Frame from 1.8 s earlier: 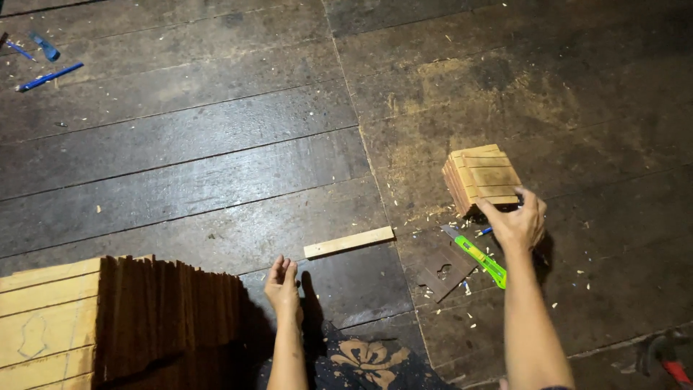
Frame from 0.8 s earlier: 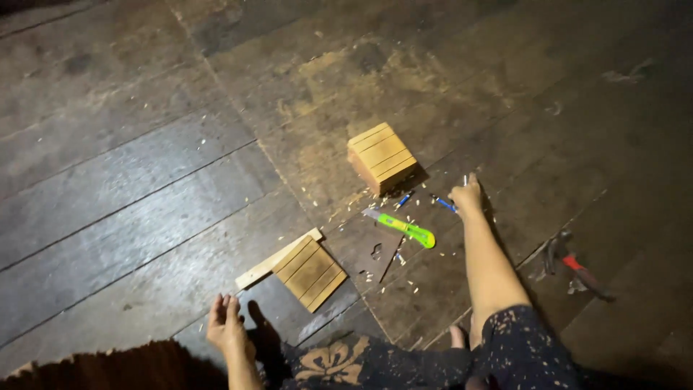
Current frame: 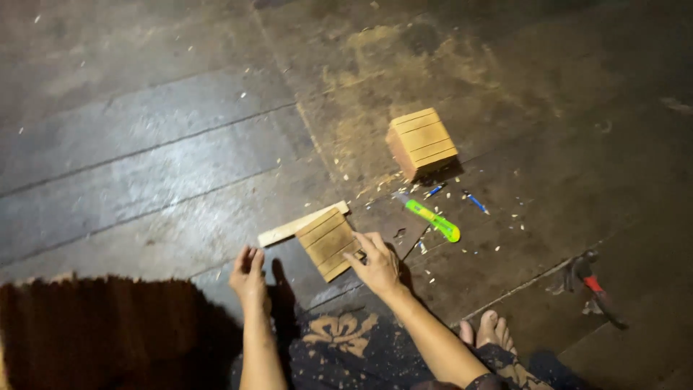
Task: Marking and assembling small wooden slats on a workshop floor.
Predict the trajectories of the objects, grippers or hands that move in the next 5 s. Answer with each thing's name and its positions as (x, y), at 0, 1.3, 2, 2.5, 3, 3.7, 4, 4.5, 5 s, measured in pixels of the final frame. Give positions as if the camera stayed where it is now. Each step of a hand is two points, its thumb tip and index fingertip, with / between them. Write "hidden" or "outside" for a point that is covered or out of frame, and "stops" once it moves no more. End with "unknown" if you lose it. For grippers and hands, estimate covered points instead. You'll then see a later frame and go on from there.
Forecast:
light grooved wooden tile: (329, 244) (316, 255) stops
dark brown template with pointed cutout: (401, 234) (401, 234) (401, 234) (399, 229) (361, 250) (315, 259) stops
blue pencil with black end: (361, 257) hidden (385, 252) hidden hidden (350, 267) (351, 271) (352, 278) hidden
left hand: (259, 252)/(248, 247) (316, 296)/(287, 238) (293, 254)/(276, 240) (284, 247)/(271, 238) (283, 247)/(271, 239) (288, 258)/(285, 248) stops
right hand: (349, 254)/(356, 233) (332, 286)/(344, 258) (379, 236)/(374, 228) (377, 231)/(412, 218) (348, 268)/(370, 230) (330, 283)/(342, 254) (332, 283)/(335, 255) (331, 282)/(332, 257) (305, 285)/(319, 249)

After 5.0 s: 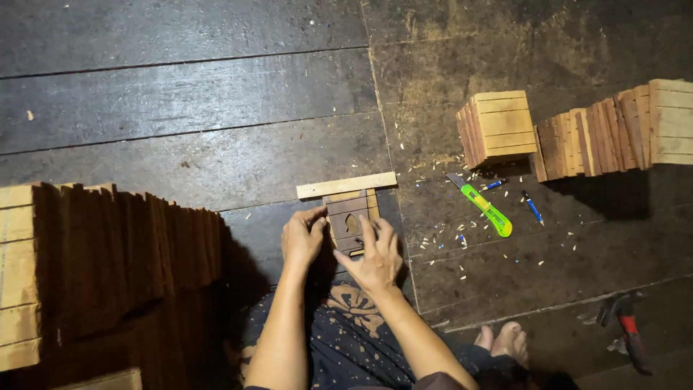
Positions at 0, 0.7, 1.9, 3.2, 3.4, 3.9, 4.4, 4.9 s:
light grooved wooden tile: (355, 219) (354, 222) (369, 232) (363, 220) stops
dark brown template with pointed cutout: (350, 223) (426, 213) (426, 213) (367, 221) (356, 225) (357, 223) (361, 222) (365, 221)
left hand: (322, 219)/(324, 207) (325, 220)/(322, 207) (325, 209)/(317, 193) (327, 215)/(319, 199) (329, 218)/(321, 203) (333, 220)/(325, 204) (341, 224)/(335, 203) (349, 232)/(342, 204)
right hand: (337, 252)/(361, 219) (381, 237)/(388, 215) (376, 267)/(389, 229) (355, 251)/(383, 223) (371, 253)/(384, 230) (381, 253)/(383, 229) (375, 252)/(382, 237) (378, 248)/(384, 236)

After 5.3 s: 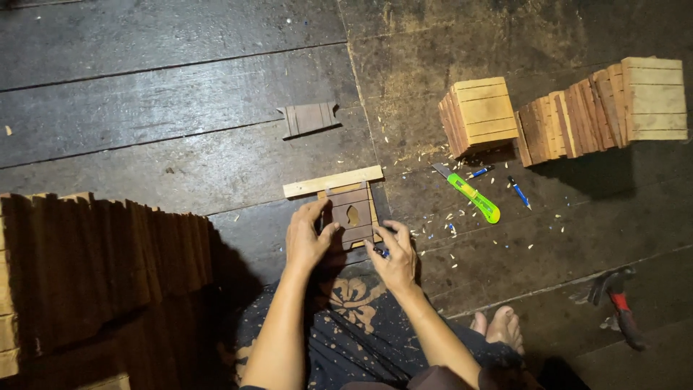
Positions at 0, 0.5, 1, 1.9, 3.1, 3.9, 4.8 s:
solid dark brown notched template: (310, 118) (309, 117) (327, 117) (424, 179) stops
blue pencil with black end: (380, 251) (339, 148) (355, 183) (385, 245) (399, 211) (395, 231) (394, 225)
left hand: (337, 226)/(327, 200) (329, 217)/(318, 194) (329, 214)/(320, 193) (332, 227)/(321, 201) (357, 244)/(347, 204) stops
right hand: (368, 240)/(374, 227) (339, 152)/(337, 117) (331, 142)/(346, 121) (365, 248)/(374, 216) (405, 196)/(392, 200) (375, 226)/(373, 223) (376, 221)/(374, 216)

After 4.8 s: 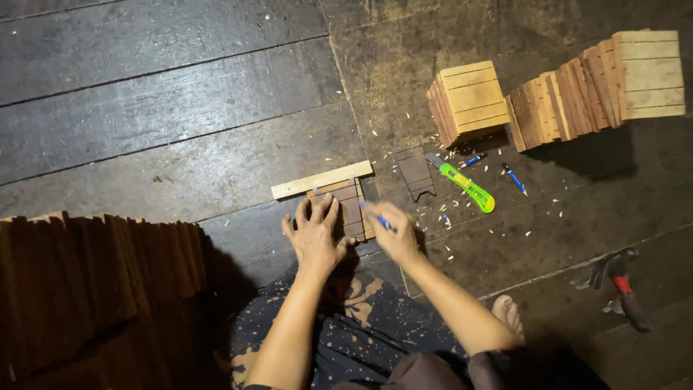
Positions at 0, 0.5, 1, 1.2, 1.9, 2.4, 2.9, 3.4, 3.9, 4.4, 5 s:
blue pencil with black end: (383, 222) (372, 264) hidden hidden hidden (390, 232) (357, 196) (333, 190) (345, 168) (373, 199) (343, 215)
left hand: (347, 241)/(334, 203) (340, 221)/(336, 204) (326, 181)/(327, 155) (324, 192)/(321, 143) (329, 201)/(322, 141) (310, 199)/(298, 182) (338, 242)/(325, 211) (339, 245)/(323, 211) (337, 249)/(323, 210) stops
right hand: (365, 219)/(362, 215) (363, 260)/(355, 254) (333, 234)/(333, 244) (331, 227)/(332, 234) (333, 265)/(332, 265) (375, 232)/(370, 226) (341, 196)/(342, 189) (325, 190)/(325, 185) (339, 175)/(335, 172) (353, 197)/(353, 193) (345, 224)/(338, 221)

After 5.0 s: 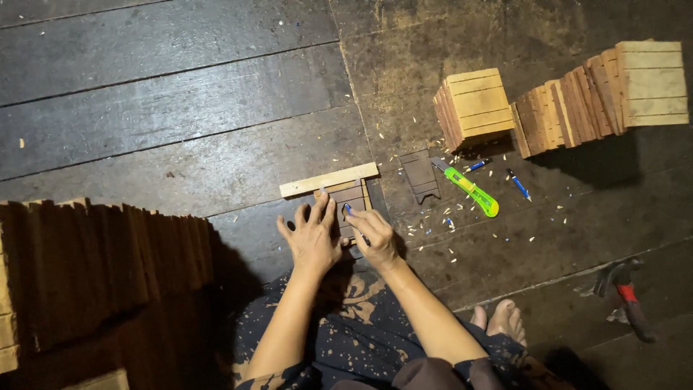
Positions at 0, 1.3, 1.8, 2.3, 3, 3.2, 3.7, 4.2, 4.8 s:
blue pencil with black end: (351, 213) (362, 210) (359, 242) (349, 210) (353, 214) (353, 215) (352, 217) (355, 219) (342, 188)
left hand: (341, 242)/(331, 203) (341, 242)/(332, 202) (341, 241)/(333, 202) (339, 234)/(334, 203) (323, 248)/(334, 202) (325, 237)/(337, 202) (328, 228)/(337, 202) (326, 232)/(336, 202) (338, 240)/(334, 201)
right hand: (352, 222)/(346, 219) (351, 216)/(347, 217) (355, 235)/(348, 228) (342, 223)/(342, 218) (340, 225)/(341, 224) (340, 229)/(340, 230) (340, 231)/(340, 234) (340, 232)/(340, 233) (345, 210)/(348, 202)

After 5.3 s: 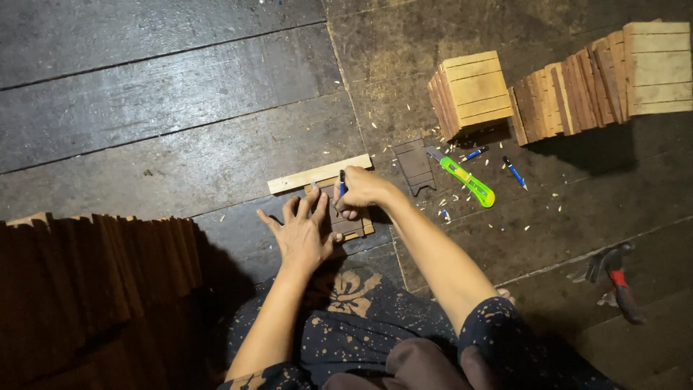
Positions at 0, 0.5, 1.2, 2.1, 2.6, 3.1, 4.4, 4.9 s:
blue pencil with black end: (342, 185) (337, 195) (349, 224) (352, 223) (365, 221) (362, 214) (354, 273) (358, 259)
right hand: (336, 209)/(340, 205) (343, 209)/(342, 206) (348, 226)/(338, 224) (347, 223)/(341, 218) (348, 221)/(345, 220) (352, 220)/(347, 218) (349, 274)/(341, 270) (354, 259)/(347, 258)

